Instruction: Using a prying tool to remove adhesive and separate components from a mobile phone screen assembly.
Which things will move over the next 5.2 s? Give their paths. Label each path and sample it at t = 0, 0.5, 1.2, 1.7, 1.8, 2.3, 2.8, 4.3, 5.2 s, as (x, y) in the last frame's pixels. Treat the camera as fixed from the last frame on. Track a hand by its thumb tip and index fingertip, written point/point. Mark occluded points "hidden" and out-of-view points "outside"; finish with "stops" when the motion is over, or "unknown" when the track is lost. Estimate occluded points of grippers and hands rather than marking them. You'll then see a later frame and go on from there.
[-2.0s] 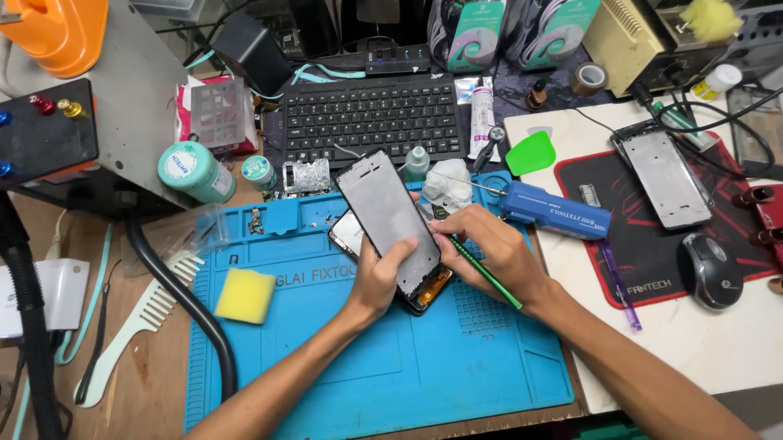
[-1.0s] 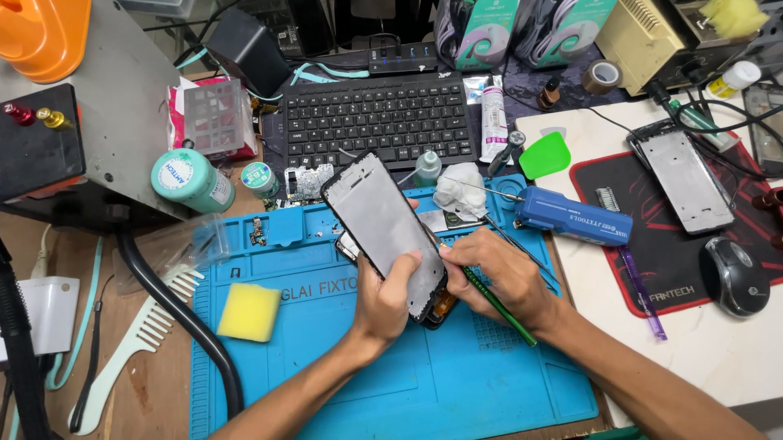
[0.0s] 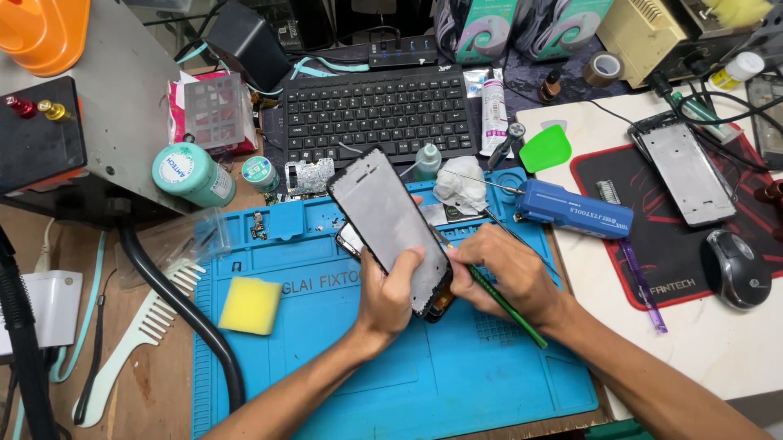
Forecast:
silver phone frame with black rim: (389, 230) (358, 221) (356, 223) (363, 226) (374, 233) (385, 236) (342, 224) (335, 225) (341, 228)
green-handled prying knife: (502, 302) (506, 303) (495, 306) (494, 308) (487, 301) (491, 300) (482, 309) stops
left hand: (424, 245)/(426, 219) (404, 237)/(388, 195) (399, 232)/(387, 209) (407, 240)/(392, 205) (419, 252)/(397, 208) (425, 258)/(414, 210) (398, 231)/(373, 194) (380, 233)/(371, 211) (389, 232)/(369, 202)
right hand: (448, 259)/(449, 263) (456, 266)/(455, 269) (442, 271)/(443, 275) (442, 270)/(445, 275) (438, 264)/(439, 269) (441, 258)/(440, 263) (437, 276)/(437, 274) (444, 273)/(446, 276) (441, 272)/(446, 277)

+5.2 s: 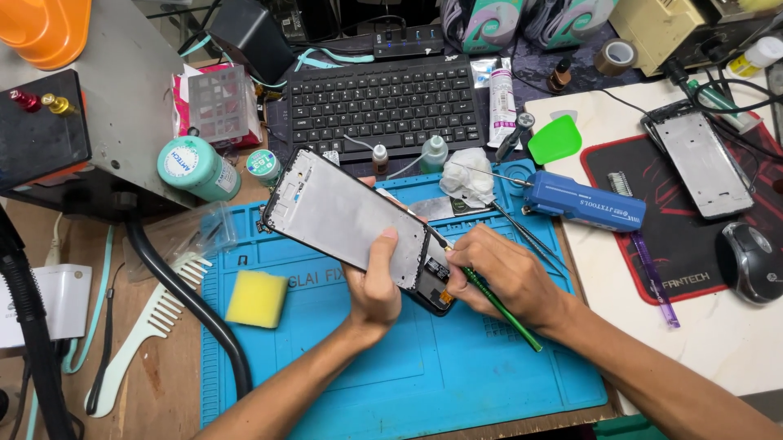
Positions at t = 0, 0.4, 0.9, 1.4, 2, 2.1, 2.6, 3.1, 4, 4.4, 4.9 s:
silver phone frame with black rim: (346, 221) (342, 217) (347, 220) (344, 219) (390, 232) (387, 227) (383, 219) (374, 226) (378, 233) (380, 234) (385, 240)
green-handled prying knife: (494, 303) (494, 303) (508, 310) (500, 306) (503, 298) (508, 304) (506, 306) (501, 303) stops
left hand: (394, 225)/(374, 194) (386, 232)/(367, 203) (397, 233)/(378, 202) (393, 228)/(374, 194) (435, 248)/(416, 204) (429, 241)/(422, 205) (434, 237)/(430, 200) (406, 213)/(403, 200) (409, 217)/(411, 212) (410, 217)/(412, 211) (420, 226)/(422, 219)

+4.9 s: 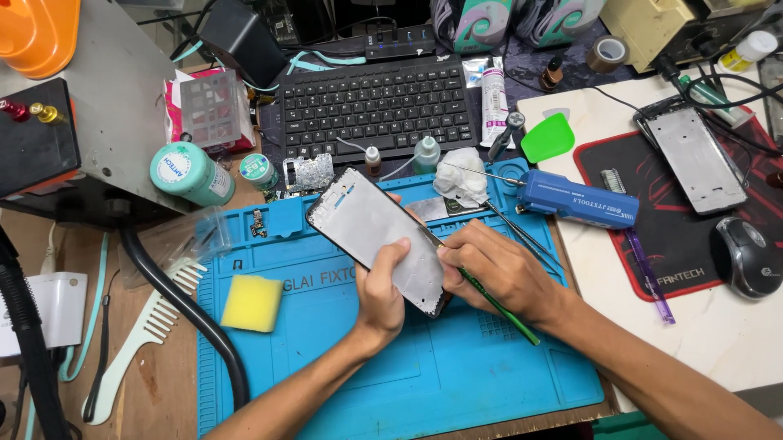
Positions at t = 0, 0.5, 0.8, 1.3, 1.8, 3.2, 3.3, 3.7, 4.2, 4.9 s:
left hand: (413, 226)/(415, 219) (414, 229)/(416, 219) (416, 230)/(414, 212) (407, 228)/(406, 211) (410, 229)/(409, 215) (421, 237)/(421, 223) (425, 236)/(425, 220) (419, 236)/(418, 224) (405, 228)/(405, 218) (403, 229)/(406, 220)

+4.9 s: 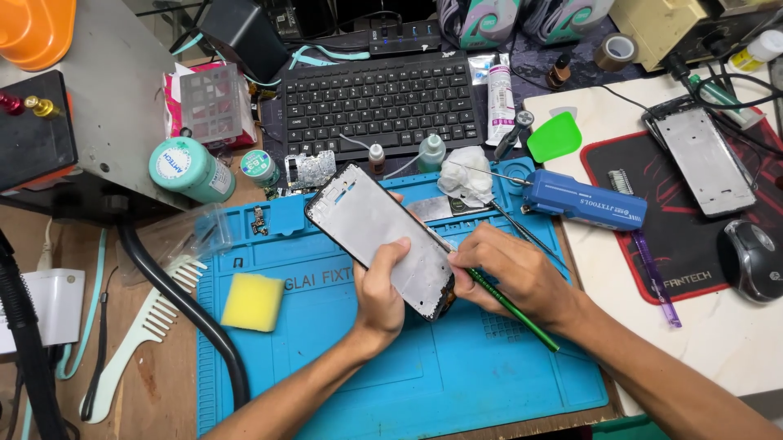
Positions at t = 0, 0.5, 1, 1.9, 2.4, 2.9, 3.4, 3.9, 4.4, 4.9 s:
silver phone frame with black rim: (380, 240) (386, 243) (389, 245) (390, 245) (392, 246) (394, 249) (396, 248) (409, 257) (420, 262) (424, 265)
green-handled prying knife: (509, 306) (507, 296) (512, 299) (507, 299) (509, 297) (512, 298) (512, 300) (512, 298) (511, 291) (515, 291)
left hand: (408, 229)/(411, 220) (415, 228)/(416, 221) (420, 236)/(420, 215) (424, 236)/(421, 216) (428, 238)/(425, 214) (431, 240)/(432, 218) (430, 243)/(433, 223) (439, 257)/(438, 225) (441, 270)/(440, 239) (445, 273)/(445, 236)
right hand: (453, 267)/(454, 267) (448, 263)/(455, 270) (448, 264)/(457, 271) (448, 264)/(458, 272) (449, 260)/(457, 271) (453, 260)/(460, 270) (454, 260)/(463, 271) (454, 256)/(461, 266) (455, 252)/(461, 259) (460, 248)/(467, 256)

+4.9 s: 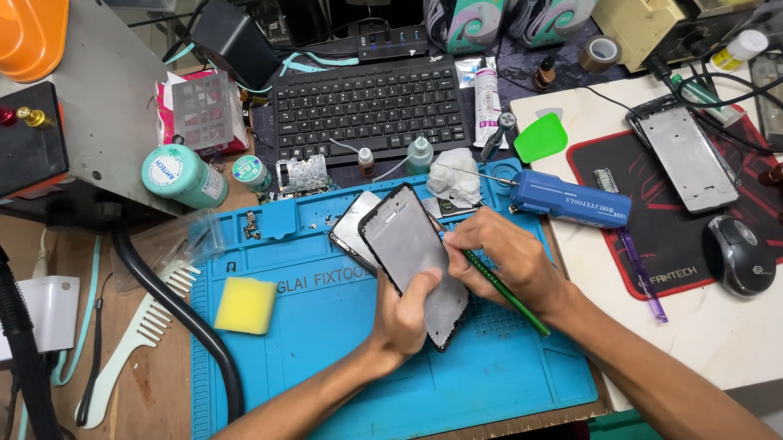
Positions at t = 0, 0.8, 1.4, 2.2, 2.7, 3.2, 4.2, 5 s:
silver phone frame with black rim: (414, 264) (388, 249) (380, 244) (384, 246) (382, 248) (383, 248) (377, 246) (368, 233)
green-handled prying knife: (500, 287) (500, 299) (495, 296) (495, 295) (496, 295) (496, 297) (506, 313) (499, 258)
left hand: (434, 272)/(434, 235) (421, 256)/(414, 215) (413, 243)/(406, 208) (415, 243)/(404, 205) (416, 246)/(402, 204) (417, 245)/(409, 210) (412, 241)/(403, 211) (400, 231)/(385, 199)
right hand: (446, 247)/(453, 255) (441, 257)/(447, 267) (437, 260)/(445, 269) (438, 258)/(446, 269) (437, 260)/(446, 268) (437, 258)/(444, 268) (443, 263)/(450, 273) (468, 233)/(459, 234)

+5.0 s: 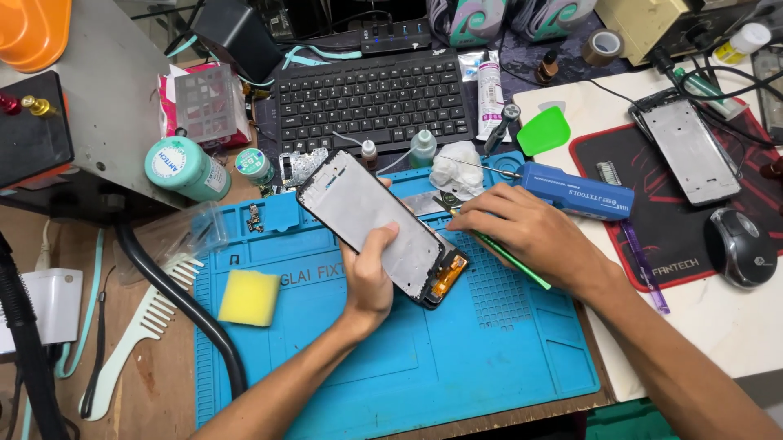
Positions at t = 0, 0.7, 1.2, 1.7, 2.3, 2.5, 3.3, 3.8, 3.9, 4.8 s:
silver phone frame with black rim: (372, 225) (441, 254) (460, 265) (458, 260) (400, 234) (400, 226) (395, 228) (425, 243) (421, 241) (400, 224)
green-handled prying knife: (502, 251) (489, 262) stops
purple toothbrush: (633, 241) (633, 241) (643, 233) (689, 216) (489, 189) (495, 213) (472, 230) (484, 184) (467, 215) (466, 252)
left hand: (404, 222)/(388, 191) (463, 260)/(474, 211) (485, 271)/(491, 219) (478, 264)/(485, 213) (416, 236)/(412, 213) (409, 231)/(413, 205) (394, 215)/(423, 184) (379, 203)/(466, 225) (369, 199)/(462, 214) (346, 188)/(441, 182)
right hand: (471, 225)/(462, 226) (576, 202)/(575, 189) (617, 248)/(625, 221) (672, 245)/(671, 220) (499, 195)/(485, 178) (504, 210)/(488, 202) (491, 226)/(466, 220) (491, 194)/(477, 177) (476, 215)/(461, 202) (471, 241)/(471, 243)

